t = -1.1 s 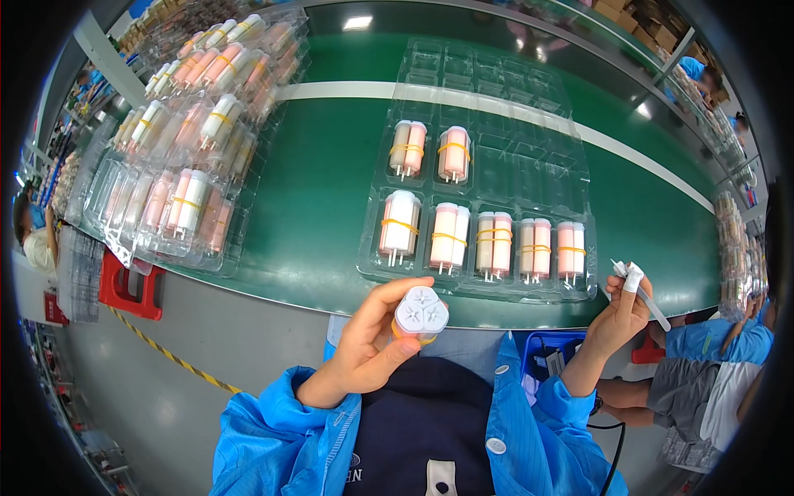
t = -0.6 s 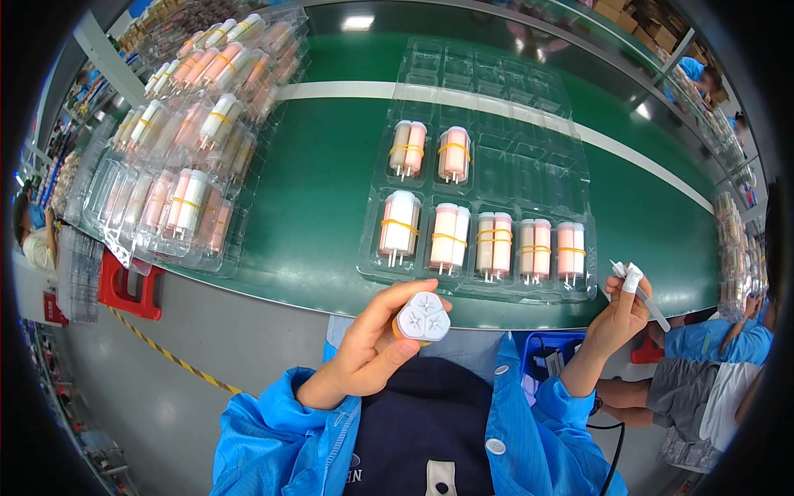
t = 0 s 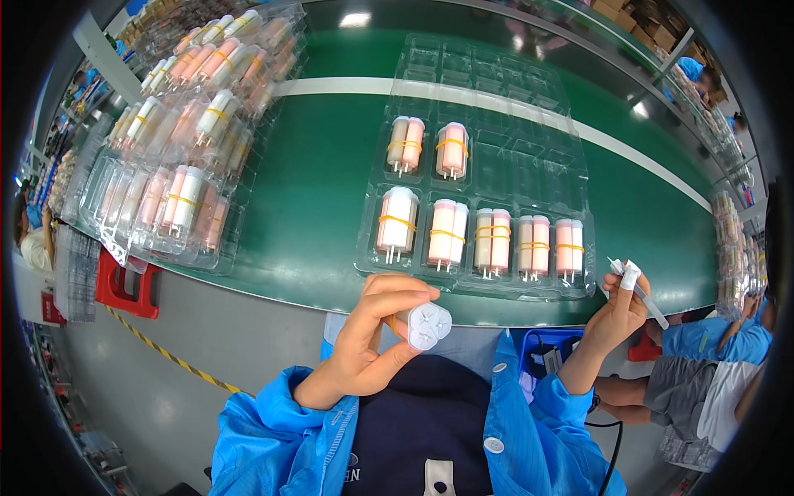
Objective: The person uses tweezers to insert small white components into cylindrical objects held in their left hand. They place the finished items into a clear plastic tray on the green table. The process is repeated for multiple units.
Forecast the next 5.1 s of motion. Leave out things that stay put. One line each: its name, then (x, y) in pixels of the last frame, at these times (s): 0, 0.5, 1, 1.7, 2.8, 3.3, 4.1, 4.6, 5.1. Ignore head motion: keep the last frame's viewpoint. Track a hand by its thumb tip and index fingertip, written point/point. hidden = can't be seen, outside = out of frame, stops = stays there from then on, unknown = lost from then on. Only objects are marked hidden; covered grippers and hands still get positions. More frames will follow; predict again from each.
rubber-banded bundle of pink and beige cylinders: (422, 325) (424, 328) (421, 322) (423, 323) hidden (491, 162) stops
rubber-banded bundle of pink and white cylinders: (143, 119) (143, 119) (143, 119) (143, 119) (143, 119) (142, 116) (110, 106) (393, 314) (416, 335)
metal tweezers: (640, 293) (640, 292) (640, 292) (640, 293) (636, 292) (631, 275) (626, 320) (532, 323) (528, 334)
left hand: (424, 343)/(422, 298) (424, 341)/(431, 307) (420, 336)/(448, 318) (420, 332)/(436, 303) (528, 174)/(502, 137) (150, 126)/(141, 113) (116, 114)/(106, 105) (406, 344)/(395, 278) (421, 364)/(428, 291)

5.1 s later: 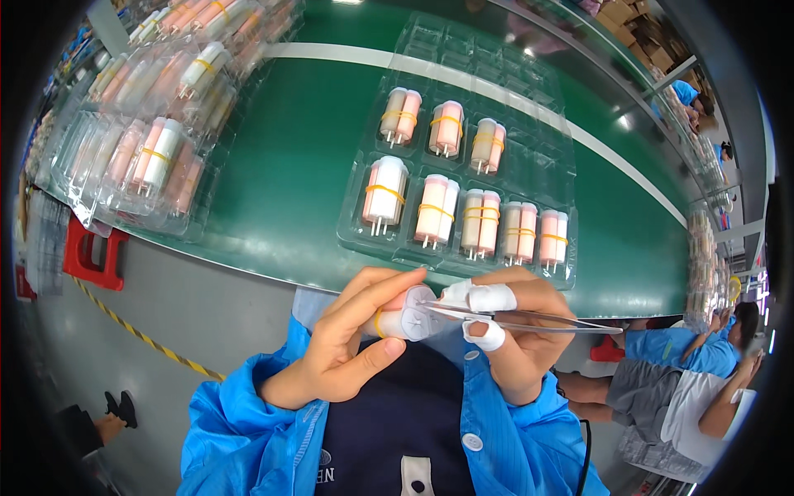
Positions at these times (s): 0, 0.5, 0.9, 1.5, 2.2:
metal tweezers: (521, 320) (510, 312) (513, 312) (509, 307) (518, 310)

